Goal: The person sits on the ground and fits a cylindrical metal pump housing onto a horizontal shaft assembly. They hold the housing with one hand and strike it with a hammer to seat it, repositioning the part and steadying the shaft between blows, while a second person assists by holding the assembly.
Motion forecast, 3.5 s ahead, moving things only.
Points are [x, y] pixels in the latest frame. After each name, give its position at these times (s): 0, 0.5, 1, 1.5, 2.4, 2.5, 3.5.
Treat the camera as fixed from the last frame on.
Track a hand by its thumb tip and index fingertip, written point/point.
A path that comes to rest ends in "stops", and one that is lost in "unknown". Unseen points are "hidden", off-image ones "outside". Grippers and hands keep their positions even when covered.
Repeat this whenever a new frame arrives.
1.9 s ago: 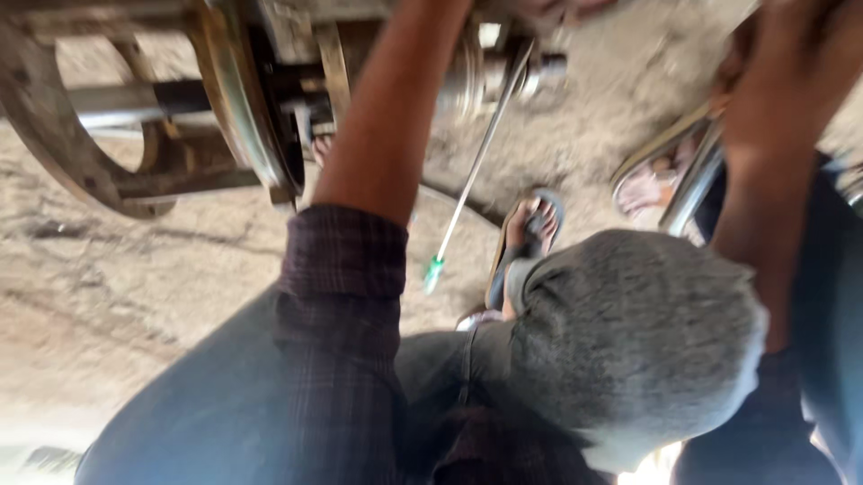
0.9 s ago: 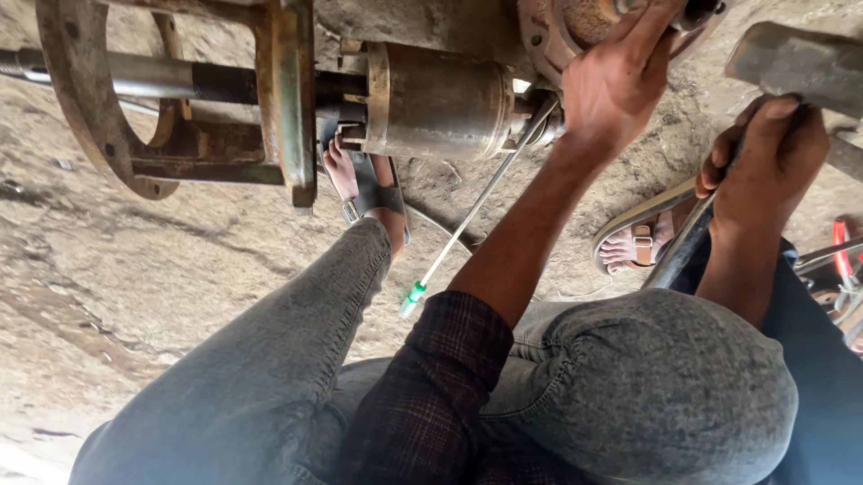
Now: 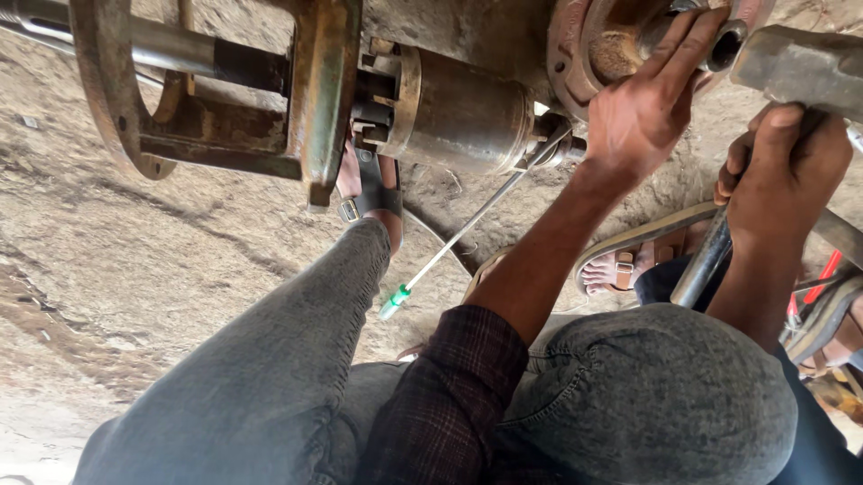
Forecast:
steel-handled sledge hammer: [804, 73] [801, 68] [781, 72] [744, 111] [826, 125] [825, 100] [794, 68]
short hollow metal sleeve: [721, 47] [716, 50] [698, 47] [707, 49] [723, 52] [725, 49] [709, 48]
right hand: [784, 113]/[767, 140] [781, 110]/[767, 135] [750, 120]/[748, 141] [727, 132]/[746, 145] [804, 152]/[768, 179] [799, 134]/[770, 164] [746, 118]/[764, 132]

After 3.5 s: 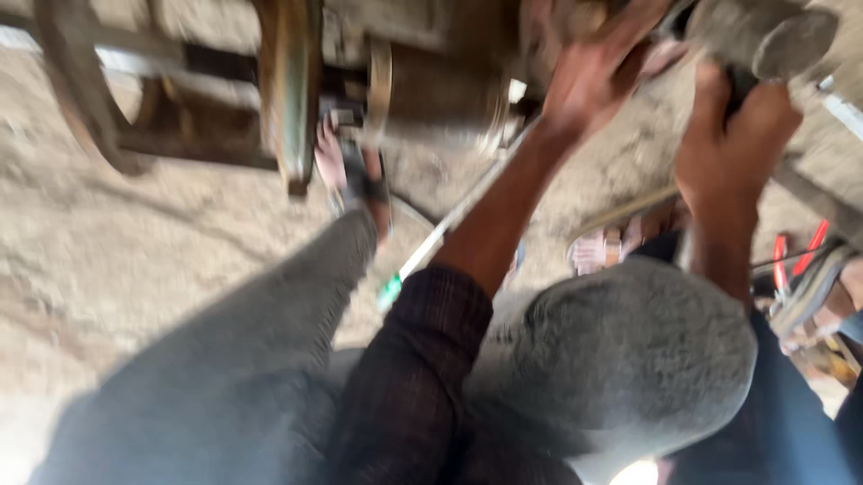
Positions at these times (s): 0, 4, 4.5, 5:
steel-handled sledge hammer: [758, 35] hidden hidden [646, 251]

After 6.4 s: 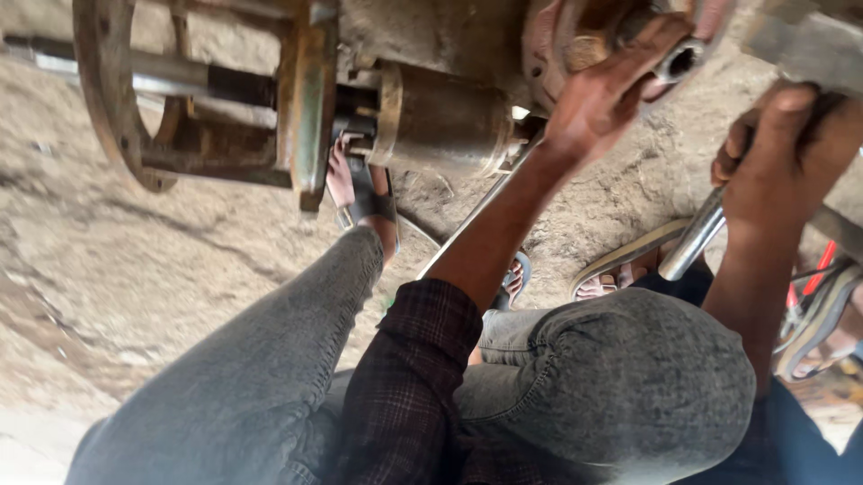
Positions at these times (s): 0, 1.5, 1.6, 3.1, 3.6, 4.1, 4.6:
steel-handled sledge hammer: [809, 43] [829, 96] [823, 115] [719, 95] [730, 99] [743, 170] [684, 173]
short hollow metal sleeve: [678, 61] [676, 71] [683, 75] hidden [660, 48] [640, 40] [619, 31]
left hand: [652, 64]/[681, 23] [640, 73]/[680, 28] [644, 79]/[688, 40] unknown
right hand: [795, 99]/[771, 121] [784, 130]/[756, 159] [800, 145]/[757, 177] [690, 115]/[706, 124] [697, 136]/[703, 140] [720, 183]/[687, 205] [664, 188]/[644, 203]

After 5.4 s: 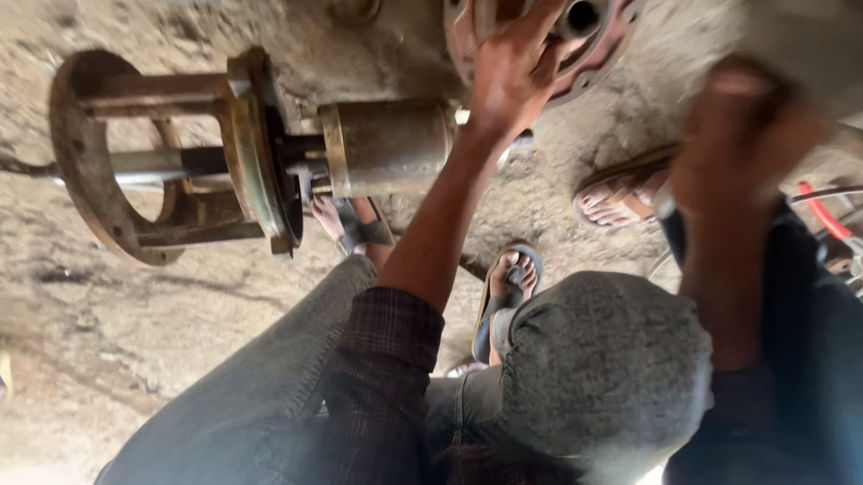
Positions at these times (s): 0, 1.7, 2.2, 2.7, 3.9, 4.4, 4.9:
steel-handled sledge hammer: [802, 47] [628, 67] [620, 39] [656, 12] [643, 119] [640, 118] [647, 82]
short hollow metal sleeve: [578, 19] hidden hidden [586, 21] [452, 11] hidden hidden
right hand: [728, 71]/[721, 86] [593, 66]/[620, 77] [603, 75]/[619, 65] [648, 90]/[669, 79] [624, 141]/[618, 160] [627, 123]/[623, 138] [682, 150]/[665, 114]

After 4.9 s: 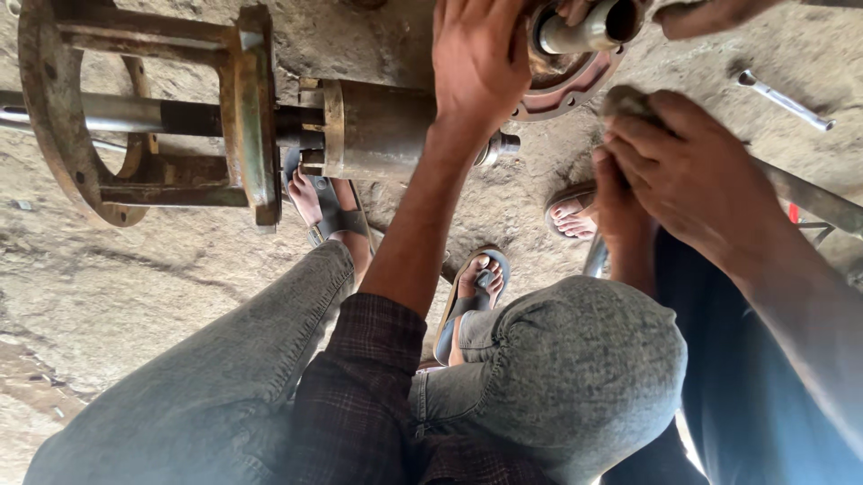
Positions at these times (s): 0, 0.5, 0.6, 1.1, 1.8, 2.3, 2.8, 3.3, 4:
steel-handled sledge hammer: [628, 105] [728, 65] [744, 54] hidden hidden hidden hidden hidden hidden
short hollow metal sleeve: hidden hidden hidden hidden outside outside [576, 34] [586, 34] [588, 28]
left hand: [514, 22]/outside [515, 17]/outside [505, 19]/outside [525, 25]/outside outside [501, 12]/outside [564, 44]/outside [462, 2]/outside [492, 14]/outside
right hand: [652, 169]/[641, 135] [786, 77]/[719, 56] [792, 71]/[736, 51] [630, 105]/[697, 66] [622, 8]/outside [641, 18]/[620, 1] [577, 62]/[605, 12] [596, 78]/[574, 55] [552, 47]/[578, 3]

